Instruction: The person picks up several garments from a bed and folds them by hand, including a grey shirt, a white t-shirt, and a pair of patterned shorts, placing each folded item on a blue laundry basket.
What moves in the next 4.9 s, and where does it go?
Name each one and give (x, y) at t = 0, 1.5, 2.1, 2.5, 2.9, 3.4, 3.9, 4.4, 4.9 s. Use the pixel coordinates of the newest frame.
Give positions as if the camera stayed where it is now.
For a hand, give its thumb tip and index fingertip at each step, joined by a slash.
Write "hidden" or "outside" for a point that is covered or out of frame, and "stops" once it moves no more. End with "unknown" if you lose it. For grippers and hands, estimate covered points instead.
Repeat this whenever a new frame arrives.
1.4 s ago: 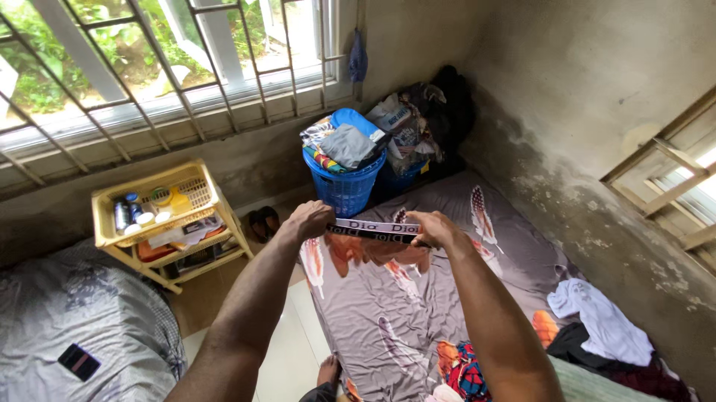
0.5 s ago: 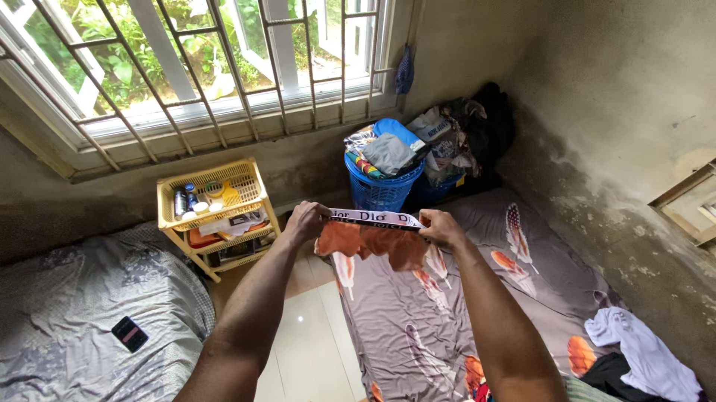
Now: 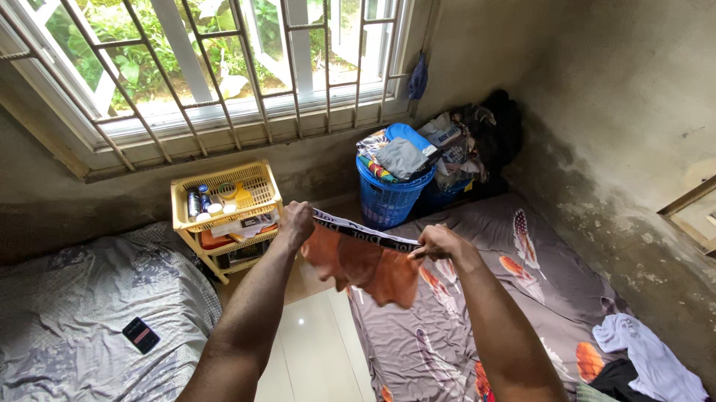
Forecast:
orange Dior boxer briefs: (360, 257) (367, 267) (379, 256) (377, 261) (366, 261) (365, 253) (367, 251) (362, 252) (368, 247)
left hand: (304, 218)/(309, 218) (309, 246)/(312, 247) (321, 268)/(335, 251) (341, 234)/(345, 242) (369, 243)/(372, 236) (355, 222)/(358, 223) (353, 243)/(357, 246) (341, 233)/(345, 235) (340, 224)/(344, 225)
right hand: (411, 258)/(424, 257) (423, 258)/(416, 257) (428, 235)/(429, 231) (411, 233)/(419, 235) (378, 226)/(364, 231) (377, 248)/(376, 232) (388, 229)/(376, 226) (381, 247)/(378, 242) (398, 238)/(398, 237)

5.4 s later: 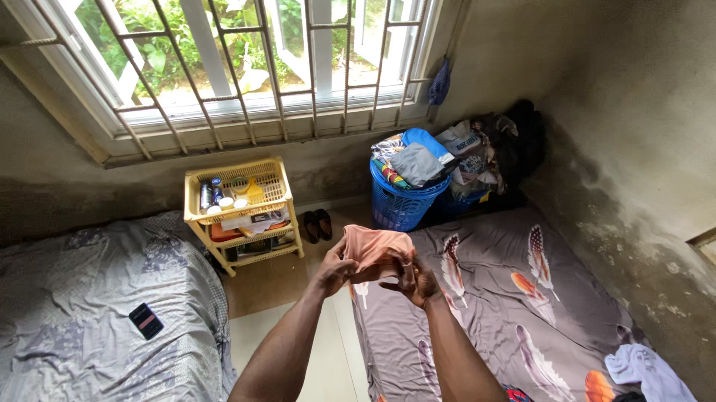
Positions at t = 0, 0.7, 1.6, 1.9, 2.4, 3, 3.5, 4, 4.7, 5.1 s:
orange Dior boxer briefs: (377, 250) (373, 260) (349, 216) (358, 204) (384, 185) (397, 164) (396, 149) (399, 135) stops
left hand: (357, 265)/(350, 231) (352, 274)/(339, 243) (333, 228)/(341, 208) (340, 205)/(344, 195) (368, 192)/(371, 169) (384, 170)/(384, 174) (384, 161)/(386, 150) (390, 144)/(375, 134) (387, 160)/(395, 147) (396, 157)/(397, 143)
right hand: (414, 248)/(388, 246) (396, 264)/(393, 258) (362, 222)/(363, 212) (374, 216)/(376, 200) (394, 188)/(400, 182) (410, 170)/(415, 156) (412, 151)/(416, 144) (418, 140)/(419, 131) (400, 146)/(412, 139) (406, 149)/(421, 142)

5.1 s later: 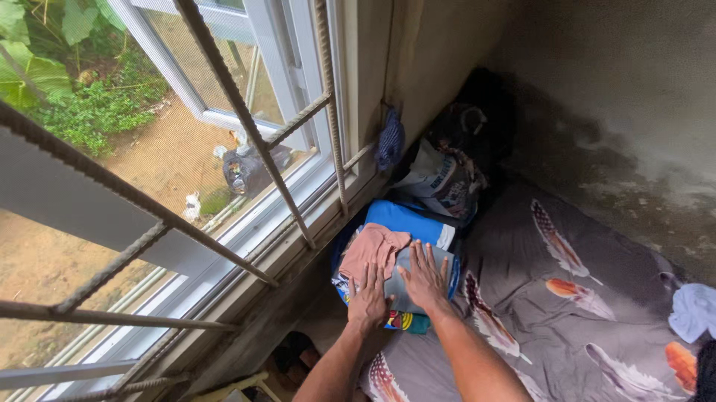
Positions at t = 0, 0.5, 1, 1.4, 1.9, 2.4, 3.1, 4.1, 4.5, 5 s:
left hand: (396, 298)/(381, 265) (452, 346)/(441, 300) outside/(510, 364) outside outside outside outside outside outside outside
right hand: (399, 269)/(413, 243) (477, 330)/(498, 306) outside/(584, 392) outside outside outside outside outside outside outside

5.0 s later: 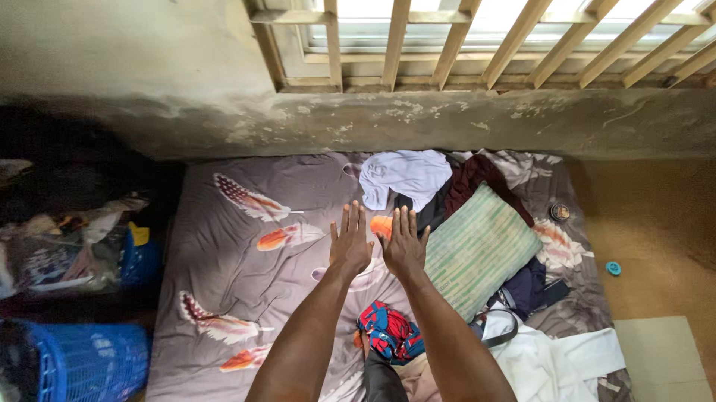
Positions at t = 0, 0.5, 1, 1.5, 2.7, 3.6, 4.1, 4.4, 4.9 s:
white t-shirt: (405, 176) (405, 176) (405, 176) (408, 184) (327, 257) (180, 364) (174, 384) outside outside
left hand: (372, 244)/(361, 207) (375, 233)/(365, 203) (365, 240)/(352, 220) (358, 243)/(348, 223) (311, 229)/(302, 234) outside outside outside outside
right hand: (378, 232)/(398, 210) (381, 217)/(393, 198) (369, 233)/(370, 216) (372, 236)/(371, 227) (314, 213)/(315, 205) (159, 223)/(177, 231) (209, 220)/(211, 219) (300, 258)/(277, 252) (353, 255)/(330, 264)

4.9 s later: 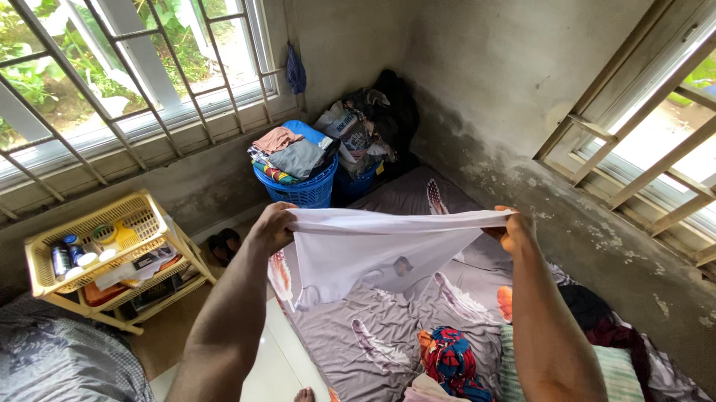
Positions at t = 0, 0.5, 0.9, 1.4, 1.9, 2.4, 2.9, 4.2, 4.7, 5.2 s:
white t-shirt: (380, 246) (362, 249) (353, 244) (312, 219) (284, 224) (318, 204) (321, 231) (248, 230) (229, 205) (214, 209)
left hand: (297, 229)/(301, 223) (256, 203)/(272, 203) (249, 213)/(252, 204) (230, 144)/(241, 146) (204, 150)/(224, 144) (254, 179)/(252, 164) (252, 179)/(258, 190) (141, 204)/(147, 197) (114, 203)/(113, 189) (81, 197)/(88, 199)
right hand: (511, 212)/(494, 209) (476, 220)/(470, 209) (453, 202)/(445, 198) (358, 230)/(362, 238) (328, 209)/(321, 207) (362, 147)/(350, 144) (399, 156)/(392, 161) (343, 167)/(337, 173) (316, 152)/(317, 151) (321, 139)/(329, 145)

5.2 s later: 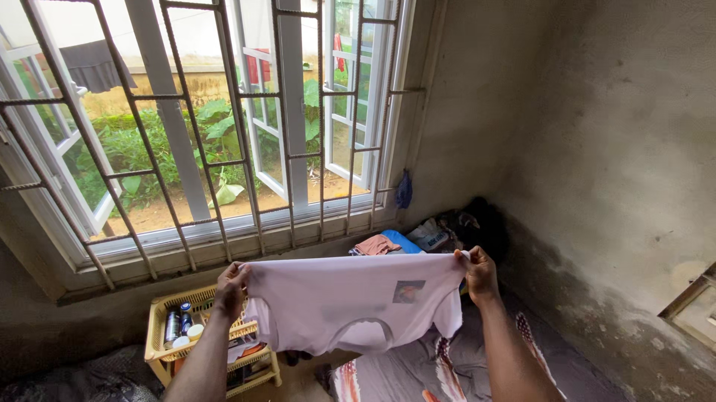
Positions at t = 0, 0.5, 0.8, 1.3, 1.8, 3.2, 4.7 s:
white t-shirt: (352, 299) (353, 335) (340, 340) (360, 342) (333, 331) (343, 323) (374, 340)
left hand: (249, 266)/(253, 269) (301, 284)/(305, 287) (339, 285)/(346, 288) (354, 300)/(360, 295) (325, 279)/(329, 277) (302, 280)/(308, 275) (337, 322)/(340, 319)
right hand: (459, 252)/(465, 258) (398, 286)/(404, 285) (357, 291)/(360, 289) (369, 286)/(368, 290) (373, 342)/(365, 323) (383, 312)/(383, 301) (414, 320)/(411, 317)

